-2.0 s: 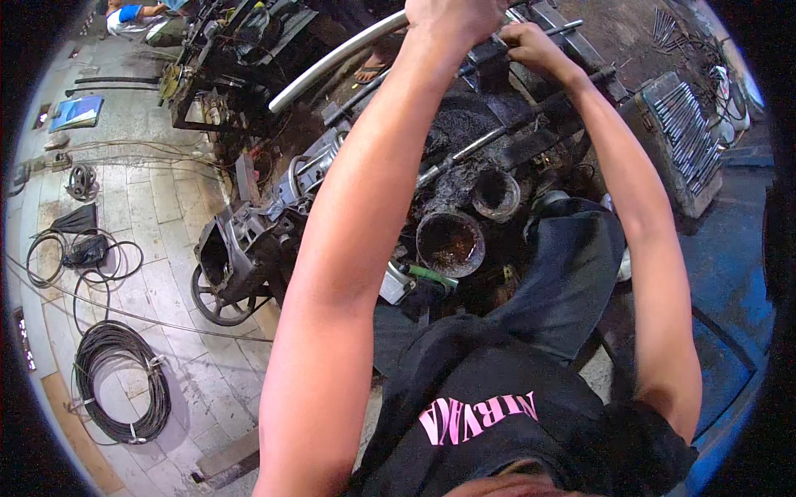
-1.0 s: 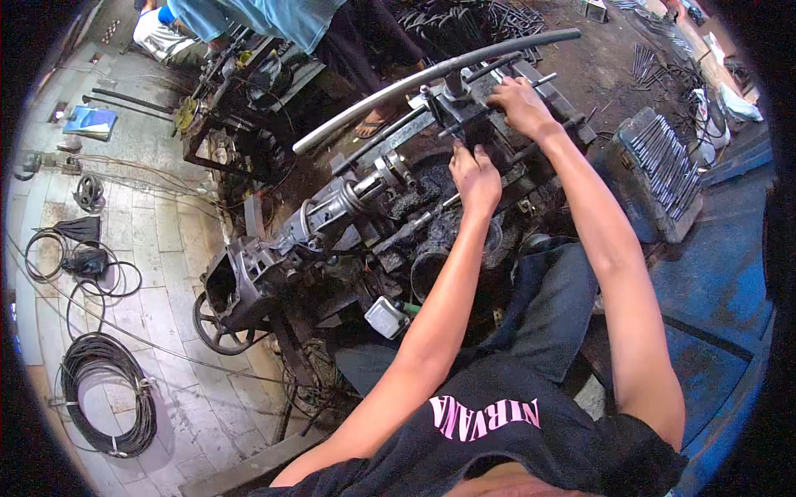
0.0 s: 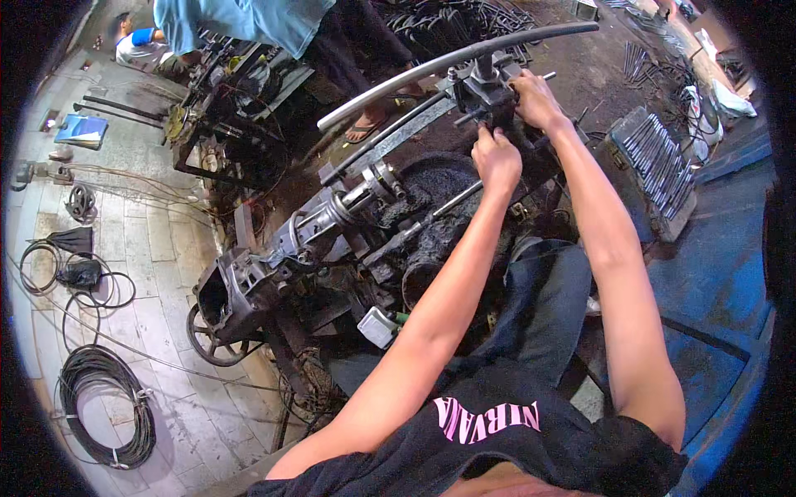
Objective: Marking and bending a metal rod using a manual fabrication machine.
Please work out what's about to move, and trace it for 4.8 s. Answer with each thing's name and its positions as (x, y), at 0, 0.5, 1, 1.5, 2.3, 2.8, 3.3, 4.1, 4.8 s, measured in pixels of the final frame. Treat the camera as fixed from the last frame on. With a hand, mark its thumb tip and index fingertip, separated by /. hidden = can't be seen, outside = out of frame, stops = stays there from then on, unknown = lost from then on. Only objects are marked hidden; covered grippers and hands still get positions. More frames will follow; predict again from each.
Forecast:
long steel vise handle bar: (479, 50) (479, 50) (479, 50) (482, 46) (488, 66) (488, 77) (486, 49) (504, 50) (479, 55)
left hand: (496, 130)/(482, 124) (447, 115)/(443, 120) (447, 123)/(453, 122) (443, 121)/(450, 124) (446, 119)/(450, 122) (446, 119)/(455, 120) (446, 121)/(454, 113) (349, 73)/(355, 78) (343, 28)/(355, 28)
right hand: (521, 99)/(511, 90) (526, 96)/(516, 95) (535, 72)/(532, 56) (493, 46)/(500, 40) (476, 41)/(506, 54) (487, 62)/(503, 74) (485, 54)/(510, 51) (651, 70)/(639, 67) (661, 119)/(648, 142)

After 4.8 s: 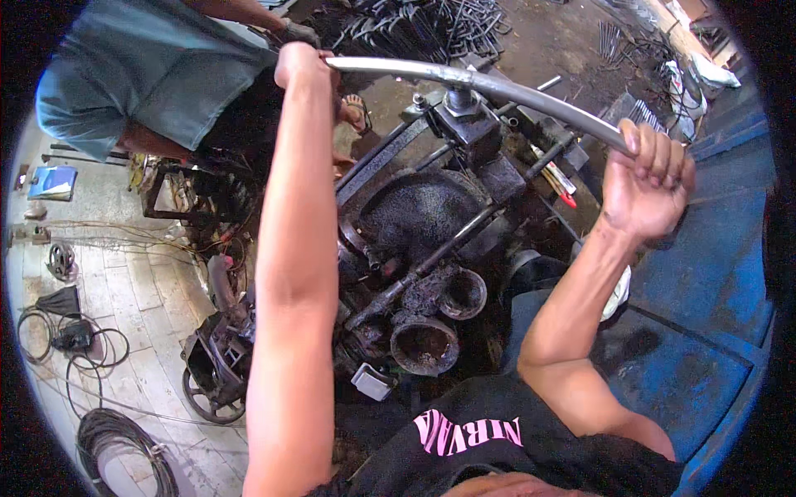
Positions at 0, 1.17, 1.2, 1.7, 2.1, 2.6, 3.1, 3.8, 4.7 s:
long steel vise handle bar: (460, 77) (504, 100) stops
white marker pen: (561, 176) (559, 177) (562, 179) (580, 189) (582, 208) (508, 174) (490, 180) (483, 172) (491, 172)
left hand: (292, 49)/(306, 48) (403, 178)/(405, 167) (407, 177)/(413, 167) (385, 164)/(438, 146) (388, 158)/(439, 147) (397, 152)/(445, 147) (404, 152)/(445, 148) unknown
right hand: (692, 162)/(671, 186) (577, 178)/(579, 184) (573, 176)/(575, 184) (600, 191)/(598, 190) (600, 205)/(599, 183) (517, 168)/(512, 157) (492, 173)/(494, 162) (483, 169)/(484, 158) (494, 166)/(494, 158)

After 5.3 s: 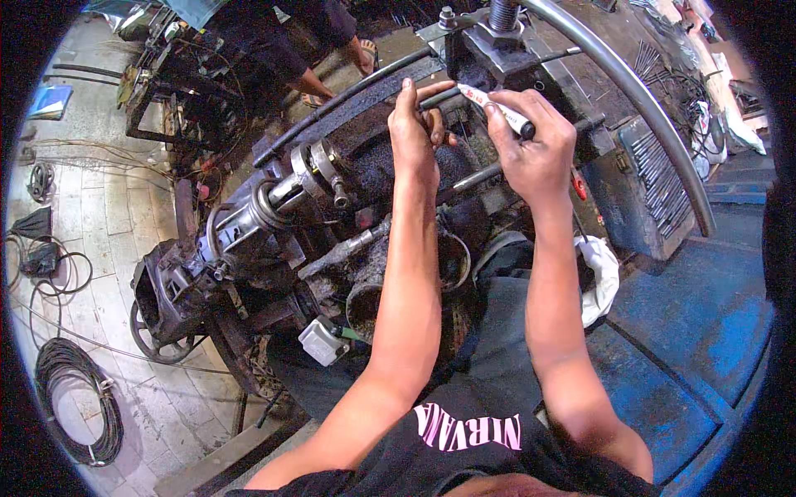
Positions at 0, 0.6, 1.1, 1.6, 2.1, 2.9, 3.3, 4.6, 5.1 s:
short metal rod workpiece: (442, 97) (443, 96) (445, 97) (444, 96) (443, 97) (461, 94) (463, 93) stops
white marker pen: (495, 109) (503, 113) (504, 117) (498, 118) (501, 118) (535, 105) (472, 61) (498, 73) (499, 70)
left hand: (404, 80)/(452, 88) (405, 79)/(452, 87) (403, 80)/(454, 87) (404, 79)/(453, 86) (402, 80)/(451, 86) (423, 85)/(456, 95) (442, 92)/(465, 119) (447, 91)/(465, 124) (449, 92)/(467, 123)
right hand: (494, 107)/(499, 98) (505, 110)/(506, 101) (502, 114)/(507, 105) (497, 115)/(502, 107) (498, 114)/(503, 105) (532, 104)/(531, 88) (449, 67)/(444, 52) (491, 79)/(479, 62) (490, 78)/(479, 59)

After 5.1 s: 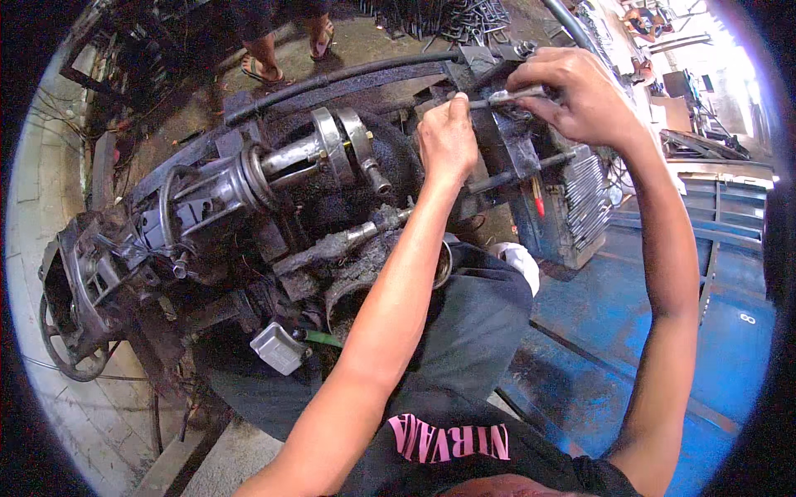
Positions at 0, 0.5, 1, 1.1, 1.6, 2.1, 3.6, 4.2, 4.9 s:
short metal rod workpiece: (479, 103) (479, 104) (462, 96) (464, 96) (464, 106) stops
white marker pen: (519, 94) (528, 92) (552, 230) (548, 214) (543, 183) stops
thin dark metal rod: hidden hidden (524, 215) (524, 215) hidden hidden hidden (42, 326) hidden
black spoked pulley wheel: (75, 340) (75, 340) (75, 340) (75, 340) (75, 340) (75, 340) (64, 309) (60, 322) (57, 330)
left hand: (460, 95)/(463, 127) (459, 94)/(460, 127) (430, 86)/(435, 116) (432, 83)/(445, 107) (422, 236)/(422, 221) (255, 283)/(268, 272) (52, 312)/(51, 314) (54, 319)/(51, 321) (53, 321)/(53, 322)
right hand: (526, 104)/(522, 84) (536, 99)/(529, 80) (549, 248)/(553, 247) (541, 223)/(546, 223) (546, 188)/(548, 180) (517, 209)/(525, 190) unknown

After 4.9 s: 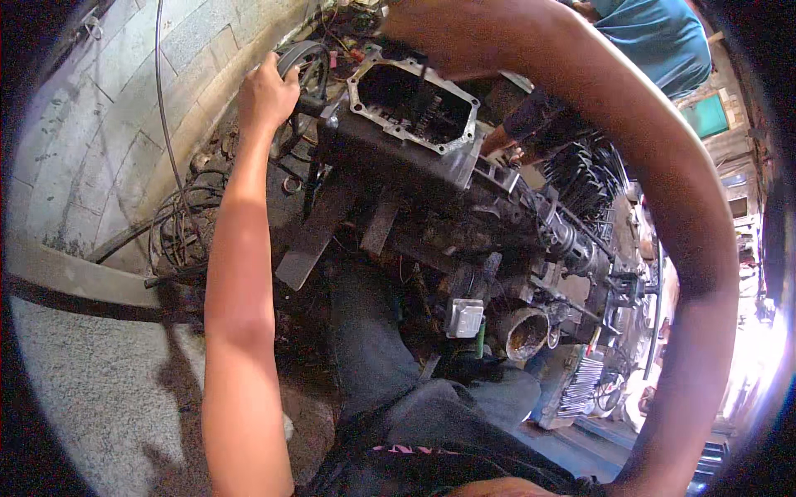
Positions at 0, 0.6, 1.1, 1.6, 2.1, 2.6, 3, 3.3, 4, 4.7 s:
thin dark metal rod: (420, 84) (490, 102) (626, 257) (577, 369) (589, 341) (592, 369) stops
black spoked pulley wheel: (298, 77) (290, 87) (309, 113) stops
green switch lever: (480, 338) (480, 338) (480, 338) (480, 338) (475, 336) (481, 316) stops
left hand: (296, 67)/(279, 66) (291, 77)/(275, 75) (290, 131)/(259, 127) (458, 334)/(481, 310) (458, 331)/(474, 300) (477, 318)/(472, 292) (478, 320)/(474, 295) (479, 320)/(474, 296) (477, 320)/(472, 297) (476, 321)/(466, 297)
right hand: (420, 32)/(429, 29) (548, 80)/(546, 66) (630, 301)/(622, 311) (563, 391)/(559, 394) (575, 350)/(577, 346) (662, 334)/(657, 334) (644, 312)/(642, 319) (645, 312)/(641, 319) (643, 311)/(639, 318) (592, 349)/(597, 350)

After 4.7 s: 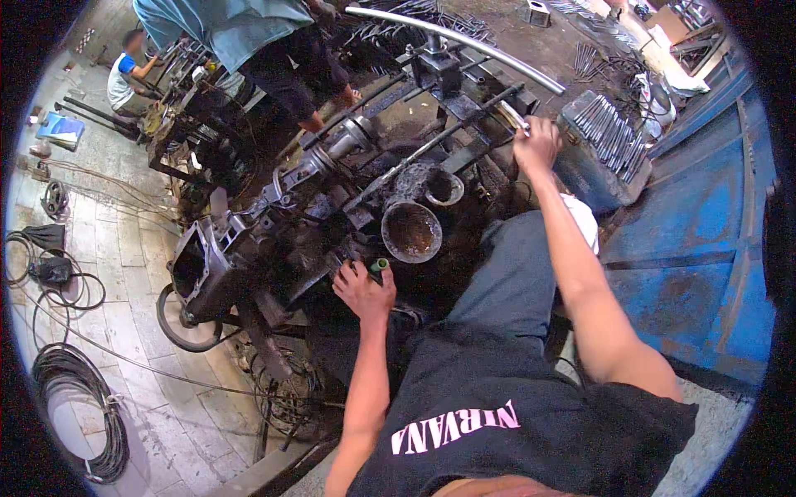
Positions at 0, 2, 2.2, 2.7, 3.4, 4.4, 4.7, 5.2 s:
small brush with red-tipped handle: (511, 121) (420, 107) (429, 102) (436, 97) (442, 99) (419, 94) (534, 134) (503, 116)
right hand: (518, 131)/(525, 123) (446, 108)/(443, 99) (448, 112)/(443, 99) (456, 107)/(452, 95) (458, 104)/(456, 96) (438, 93)/(434, 86) (560, 152)/(561, 150) (515, 119)/(515, 115)

